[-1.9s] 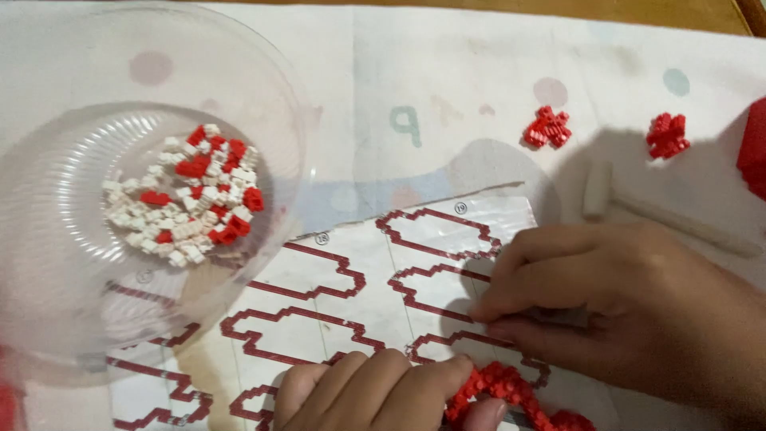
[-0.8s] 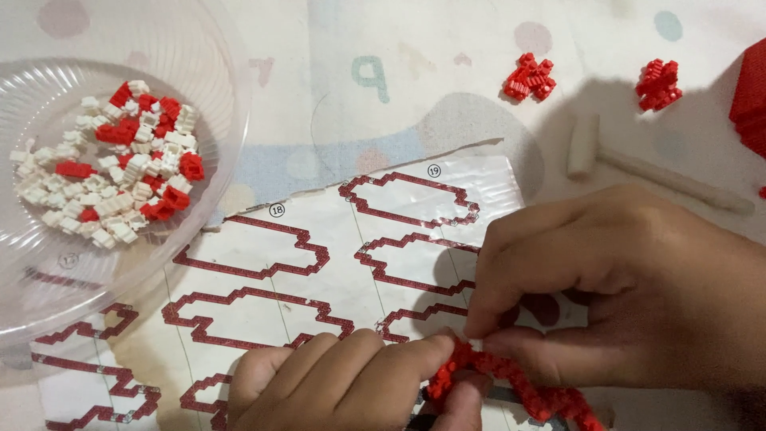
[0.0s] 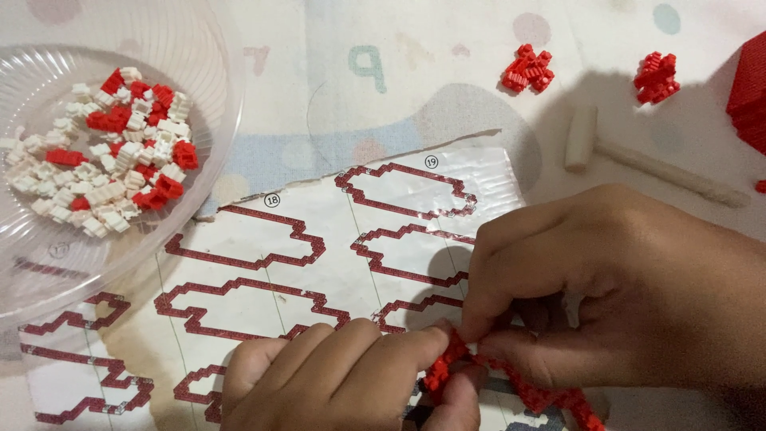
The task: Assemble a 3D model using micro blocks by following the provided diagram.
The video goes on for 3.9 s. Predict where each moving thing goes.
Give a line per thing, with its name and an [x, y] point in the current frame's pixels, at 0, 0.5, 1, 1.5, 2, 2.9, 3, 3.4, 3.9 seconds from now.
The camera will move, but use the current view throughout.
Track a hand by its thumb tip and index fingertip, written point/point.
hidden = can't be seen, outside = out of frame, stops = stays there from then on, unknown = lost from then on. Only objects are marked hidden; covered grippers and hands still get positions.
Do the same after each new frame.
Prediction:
red micro block assembly: [512, 376] [518, 384] [518, 372] [517, 372] [527, 383] [522, 381] [520, 382] [523, 388] [522, 400]
left hand: [447, 369]/[432, 342] [445, 366]/[434, 349] [452, 364]/[441, 332] [453, 359]/[453, 316] [446, 369]/[460, 334] [429, 365]/[444, 385] [425, 365]/[444, 385] [432, 366]/[444, 379] [451, 356]/[438, 334]
right hand: [475, 346]/[473, 349] [484, 341]/[475, 350] [469, 343]/[476, 351] [499, 337]/[491, 347] [496, 346]/[502, 352] [484, 342]/[511, 352] [476, 342]/[510, 348] [481, 347]/[506, 356] [492, 380]/[476, 348]

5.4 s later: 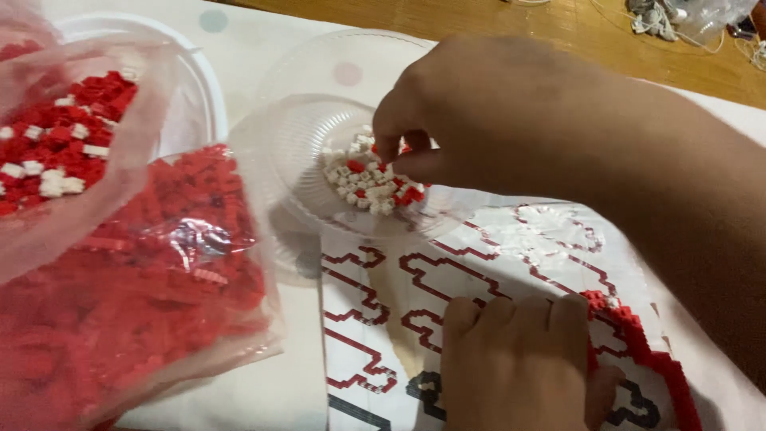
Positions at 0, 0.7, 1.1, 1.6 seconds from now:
left hand: [602, 384]/[563, 325] [585, 362]/[556, 343] [595, 369]/[557, 340] [598, 365]/[554, 337]
right hand: [411, 158]/[402, 165] [373, 166]/[375, 166] [373, 164]/[366, 166] [386, 149]/[391, 165]

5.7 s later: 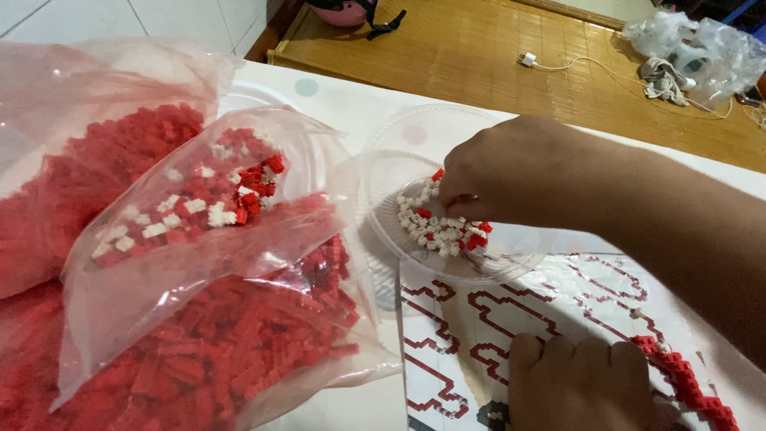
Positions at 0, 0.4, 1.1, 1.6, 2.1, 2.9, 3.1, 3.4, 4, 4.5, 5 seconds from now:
red micro block assembly: [679, 374] [696, 374] [683, 373] [692, 369] [695, 382] [696, 382] [700, 382] [668, 374] [677, 383] [682, 380] [686, 381]
white micro block: hidden hidden [648, 345] [656, 343] [657, 359] [659, 358] [661, 358] [648, 366] [659, 377] [662, 374] [666, 375]
red micro block: hidden hidden [680, 295] [665, 320] [665, 326] [648, 333] [636, 335] [636, 335] [640, 344] hidden hidden
left hand: [649, 405]/[617, 389] [665, 396]/[617, 368] [648, 392]/[618, 363] [640, 359]/[629, 336] [646, 370]/[628, 349] [640, 369]/[633, 365] [646, 369]/[637, 359] [640, 355]/[628, 331] [627, 341]/[638, 343] [639, 374]/[657, 382] [639, 368]/[665, 381]
right hand: [456, 206]/[457, 217] [575, 210]/[572, 210] [688, 306]/[666, 295] [674, 325]/[671, 326] [676, 330]/[672, 331] [653, 343]/[642, 318] [680, 373]/[658, 336] [658, 391]/[655, 369] [670, 394]/[674, 386] stops

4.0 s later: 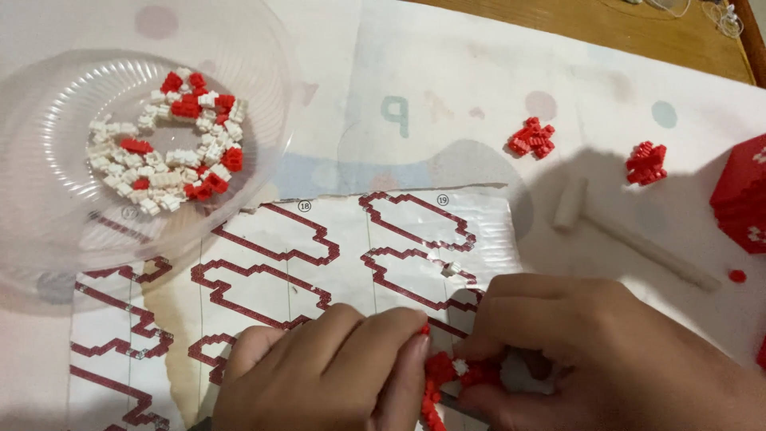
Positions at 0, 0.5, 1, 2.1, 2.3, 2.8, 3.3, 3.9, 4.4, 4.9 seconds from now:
red micro block: [424, 329] hidden hidden [413, 351] hidden hidden hidden hidden hidden hidden
left hand: [403, 328]/[417, 329] [425, 368]/[430, 385] [414, 365]/[438, 384] [390, 344]/[403, 345] [420, 369]/[425, 361] [436, 365]/[442, 362] [438, 368]/[437, 375] [435, 368]/[438, 363] stops

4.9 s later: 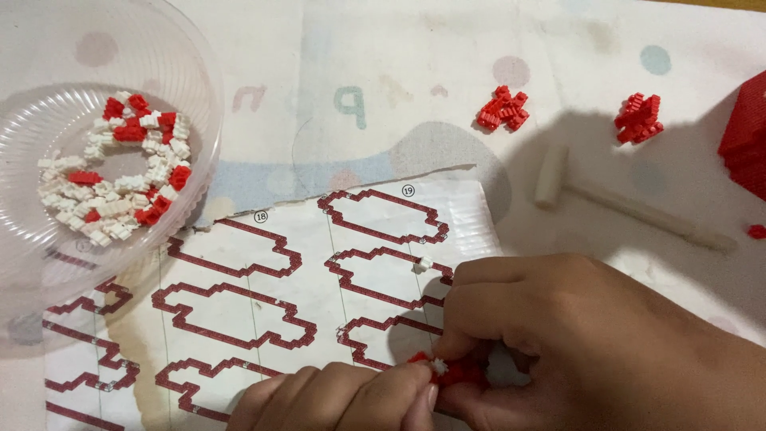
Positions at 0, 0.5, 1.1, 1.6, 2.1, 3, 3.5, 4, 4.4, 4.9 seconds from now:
red micro block assembly: [463, 371] [467, 372] [454, 376] [461, 371] [476, 390] [495, 420] [484, 396] [489, 400] [478, 393] [465, 365]
left hand: [412, 380]/[417, 368] [416, 384]/[427, 376] [427, 363]/[426, 380] [414, 412]/[418, 353] [409, 380]/[409, 367] [399, 407]/[410, 356] [397, 390]/[411, 362] [410, 384]/[411, 367] [411, 388]/[418, 349] [416, 391]/[420, 346]
right hand: [448, 387]/[464, 370] [442, 384]/[462, 383] [433, 379]/[479, 394] [448, 395]/[454, 375] [454, 371]/[453, 378] [448, 384]/[459, 393] [434, 367]/[466, 386] [471, 283]/[461, 268] [457, 382]/[432, 354] [457, 388]/[454, 381]

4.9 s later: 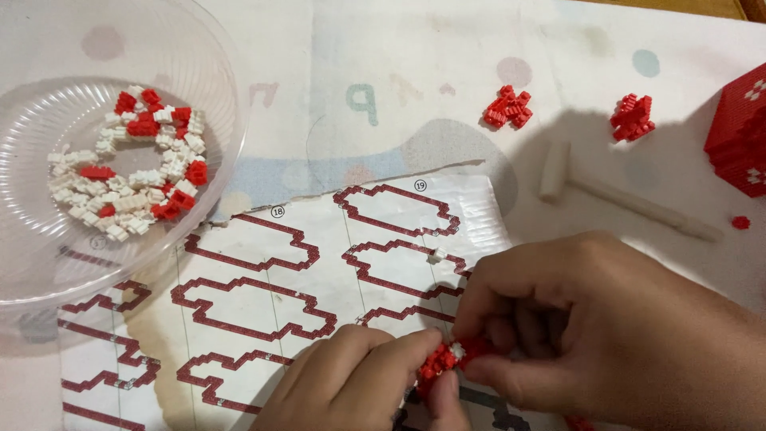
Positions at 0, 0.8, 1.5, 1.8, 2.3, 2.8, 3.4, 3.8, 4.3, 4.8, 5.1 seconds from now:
red micro block assembly: [481, 351] [485, 358] [467, 396] [454, 385] [455, 386] [457, 394] [456, 392] [486, 374] [501, 378] [497, 406] [516, 423]
white micro block: [457, 351] [458, 353] [446, 396] [433, 381] [441, 389] [443, 396] [441, 395] [475, 364] [476, 354] hidden hidden
left hand: [436, 376]/[440, 333] [446, 369]/[444, 326] [422, 430]/[420, 359] [409, 428]/[414, 352] [413, 424]/[370, 380] [408, 429]/outside [408, 429]/outside [448, 411]/[436, 387] [456, 400]/[470, 386] [455, 422]/[438, 429] [445, 417]/outside
right hand: [473, 373]/[470, 367] [492, 397]/[474, 356] outside/[444, 412] [425, 412]/[430, 407] [432, 402]/[441, 410] [433, 403]/[448, 421] [434, 408]/[445, 419] [479, 378]/[467, 371] [440, 266]/[434, 238] [430, 345]/[418, 338] [423, 363]/[397, 316]

